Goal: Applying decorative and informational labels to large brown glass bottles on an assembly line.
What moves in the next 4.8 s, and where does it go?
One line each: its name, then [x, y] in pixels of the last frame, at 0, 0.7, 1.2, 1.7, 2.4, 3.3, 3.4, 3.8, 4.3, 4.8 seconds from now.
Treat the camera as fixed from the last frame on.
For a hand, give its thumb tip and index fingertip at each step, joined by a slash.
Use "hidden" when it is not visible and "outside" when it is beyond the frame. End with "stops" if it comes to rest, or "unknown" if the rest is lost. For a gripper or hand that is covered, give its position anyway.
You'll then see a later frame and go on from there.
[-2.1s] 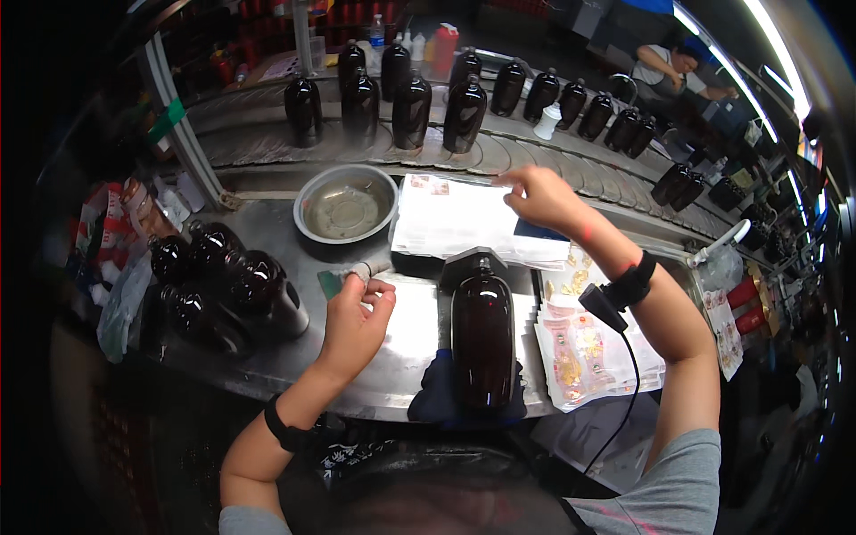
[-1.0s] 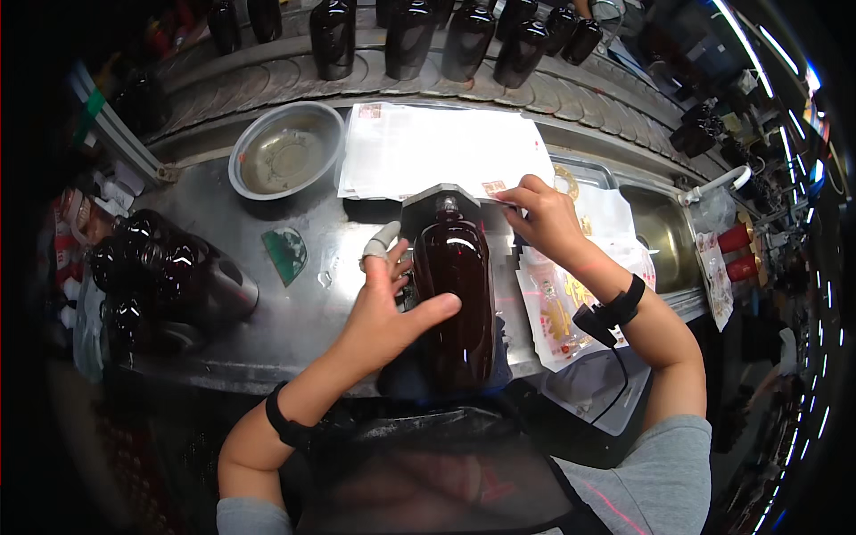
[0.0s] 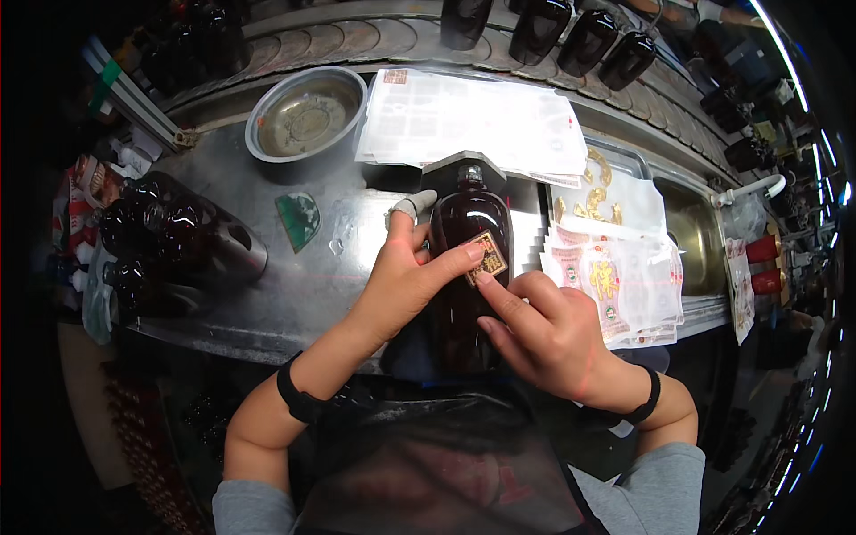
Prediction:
small square gold decal: [484, 258] [478, 261] [478, 259] [475, 258] [477, 257] [478, 256] [478, 256] [480, 257] [479, 291] hidden
dark blue squeegee: [554, 296] [527, 315] [541, 313] [544, 308] hidden hidden hidden hidden hidden [534, 300]
left hand: [474, 243]/[435, 199] [463, 243]/[431, 197] [455, 258]/[433, 197] [450, 251]/[431, 197] [451, 243]/[428, 196] [448, 244]/[428, 201] [448, 246]/[429, 202] [445, 249]/[429, 205] [458, 265]/[451, 236] [313, 117]/[305, 104]
right hand: [496, 320]/[488, 287] [487, 256]/[515, 225] [507, 265]/[516, 224] [506, 263]/[514, 221] [504, 261]/[513, 219] [514, 265]/[506, 251] [514, 267]/[505, 254] [507, 257]/[511, 250] [505, 298]/[503, 281] [484, 319]/[513, 216]

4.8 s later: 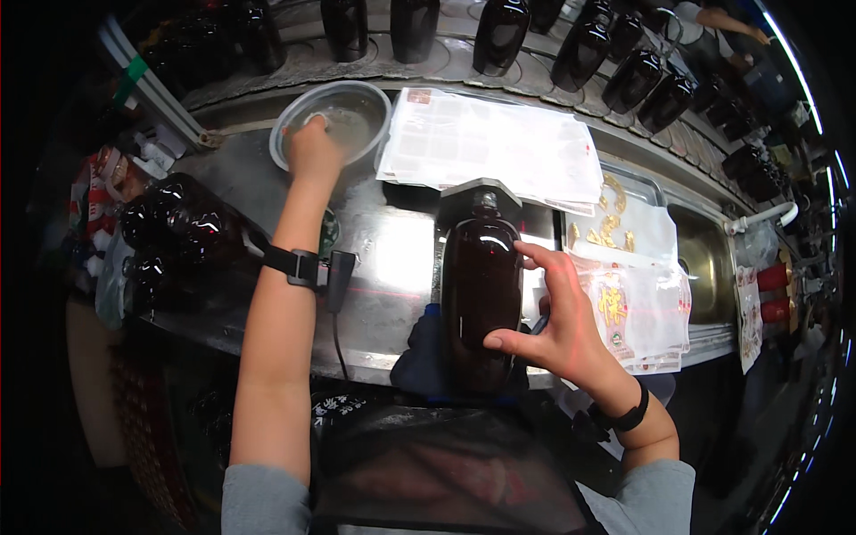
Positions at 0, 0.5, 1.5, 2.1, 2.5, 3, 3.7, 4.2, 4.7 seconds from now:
dark blue squeegee: [539, 325] [547, 332] hidden hidden hidden hidden hidden hidden [560, 324]
left hand: [336, 135]/[328, 120] [337, 142]/[336, 118] [459, 258]/[442, 203] [473, 284]/[448, 232] [474, 289]/[445, 232] [475, 288]/[447, 233] [473, 293]/[444, 234] stops
right hand: [491, 342]/[523, 244] [505, 352]/[534, 253] [493, 298]/[528, 238] [490, 297]/[525, 241] [496, 298]/[524, 240] [495, 299]/[524, 241] [497, 293]/[523, 239] [499, 288]/[522, 238] [548, 261]/[542, 245]

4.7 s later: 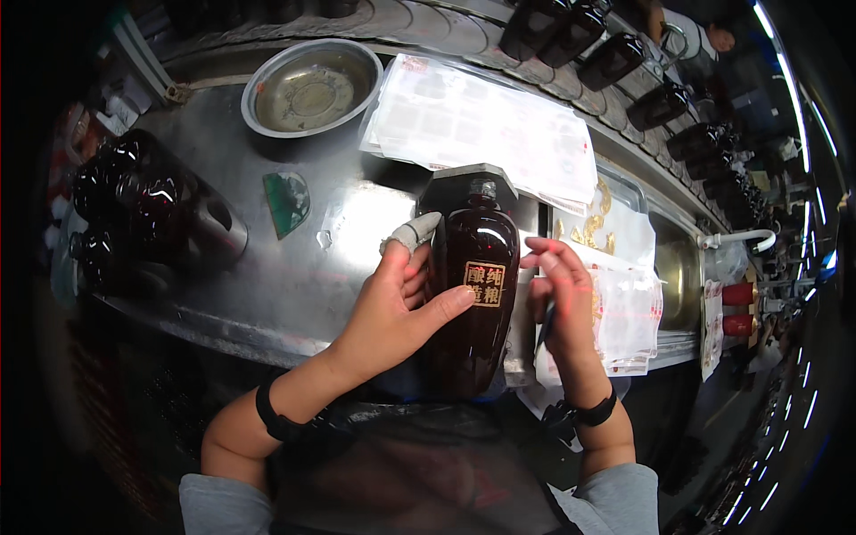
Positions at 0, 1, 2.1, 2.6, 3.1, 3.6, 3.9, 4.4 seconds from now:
large brown glass bottle: [473, 292] [471, 294] [474, 288] [452, 282] [472, 278] [467, 295] [473, 294] [463, 289]
small square gold decal: [484, 285] [480, 279] [477, 278] [448, 274] hidden hidden hidden hidden
dark blue squeegee: [546, 325] [526, 246] [507, 343] [481, 347] [603, 331] [616, 306] [608, 299] [671, 309]
large gold character decal: [589, 303] [589, 303] [589, 303] [589, 303] [589, 303] [589, 300] [597, 284] [670, 277]
left hand: [470, 295]/[433, 220] [431, 287]/[433, 221] [465, 282]/[441, 223] [447, 385]/[414, 262] [455, 370]/[518, 355] [428, 376]/[465, 301] [450, 369]/[462, 286] [443, 364]/[438, 274]
right hand: [541, 260]/[534, 241] [510, 269]/[508, 244] [525, 331]/[528, 318] [504, 347]/[506, 339] [600, 292]/[608, 286] [595, 282]/[602, 264] [606, 270]/[608, 266] [680, 281]/[680, 281]

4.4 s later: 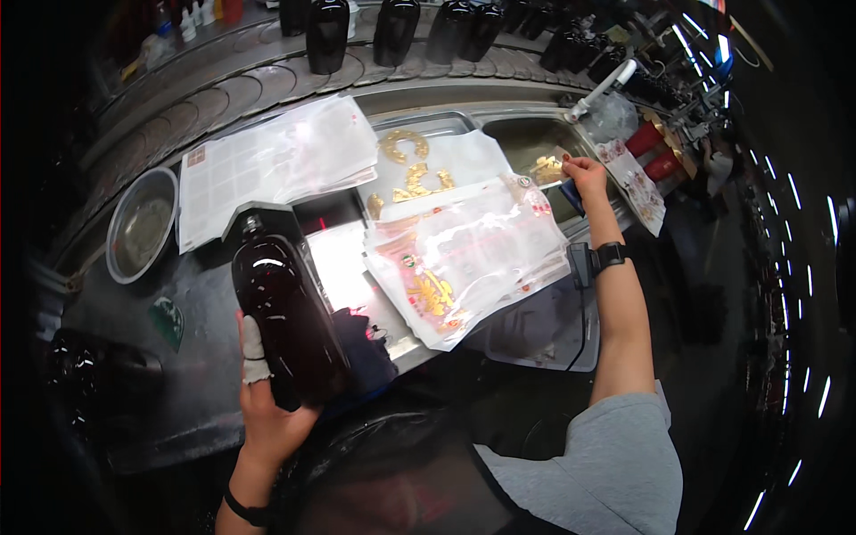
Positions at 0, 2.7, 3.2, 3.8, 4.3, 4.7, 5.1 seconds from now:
large gold character decal: [546, 169] [281, 309] [277, 305] [280, 306] stops
left hand: [324, 385]/[250, 316] [312, 375]/[240, 304] [304, 370]/[245, 303] [308, 366]/[241, 295] [273, 331]/[245, 282] [276, 323]/[249, 281] [282, 330]/[249, 284]
right hand: [562, 165]/[563, 165] [305, 343]/[268, 253] [307, 330]/[279, 237] [308, 337]/[273, 251] [313, 289]/[312, 241] [312, 293]/[308, 248] [310, 303]/[309, 249]

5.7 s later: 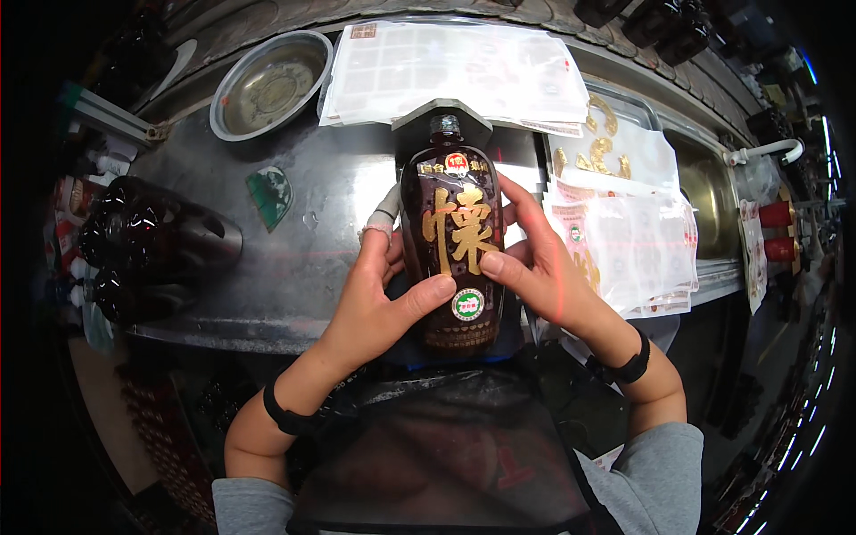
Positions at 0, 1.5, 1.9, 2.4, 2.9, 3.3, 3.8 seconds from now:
dark blue squeegee: hidden [529, 272] [528, 273] [526, 268] [532, 281] [537, 285] [536, 305]
left hand: [450, 278]/[405, 194] [437, 199]/[416, 158] [437, 200]/[416, 158] [437, 178]/[417, 157] [433, 189]/[414, 159] [429, 202]/[408, 163] [440, 234]/[410, 172]
right hand: [482, 261]/[498, 177] [480, 191]/[474, 160] [481, 189]/[475, 160] [476, 172]/[471, 164] [489, 197]/[476, 166] [502, 204]/[483, 168] [491, 230]/[492, 166]

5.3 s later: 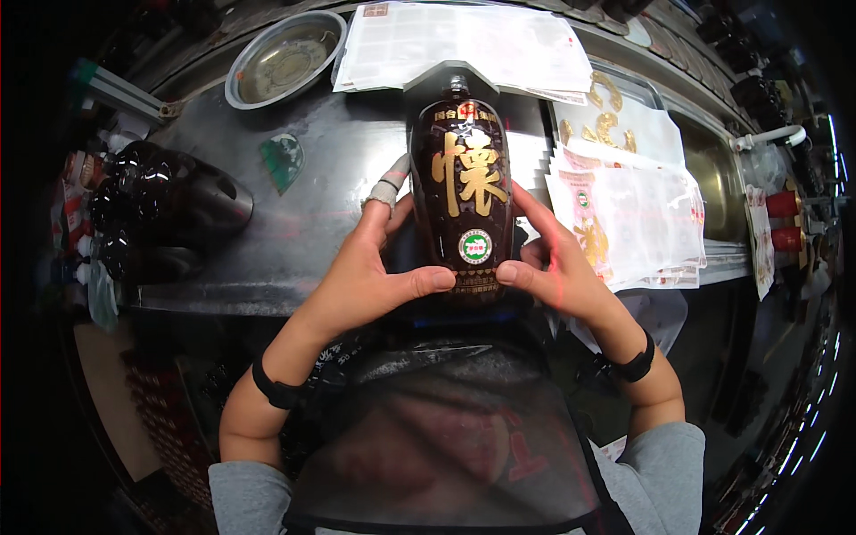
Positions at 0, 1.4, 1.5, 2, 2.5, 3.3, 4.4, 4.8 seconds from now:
large gold character decal: [468, 177] [468, 183] [470, 184] [468, 187] [469, 187] [471, 189] [437, 172] [434, 168]
left hand: [455, 278]/[406, 164] [442, 103]/[442, 107] [443, 102]/[448, 107] [433, 105]/[441, 112] [440, 107]/[445, 109] [454, 125]/[435, 114] [436, 184]/[420, 137] [413, 186]/[404, 149]
right hand: [497, 274]/[509, 179] [484, 110]/[480, 115] [481, 109]/[480, 115] [496, 112]/[484, 121] [483, 113]/[481, 114] [484, 127]/[484, 116] [471, 192]/[479, 138] [465, 204]/[488, 136]

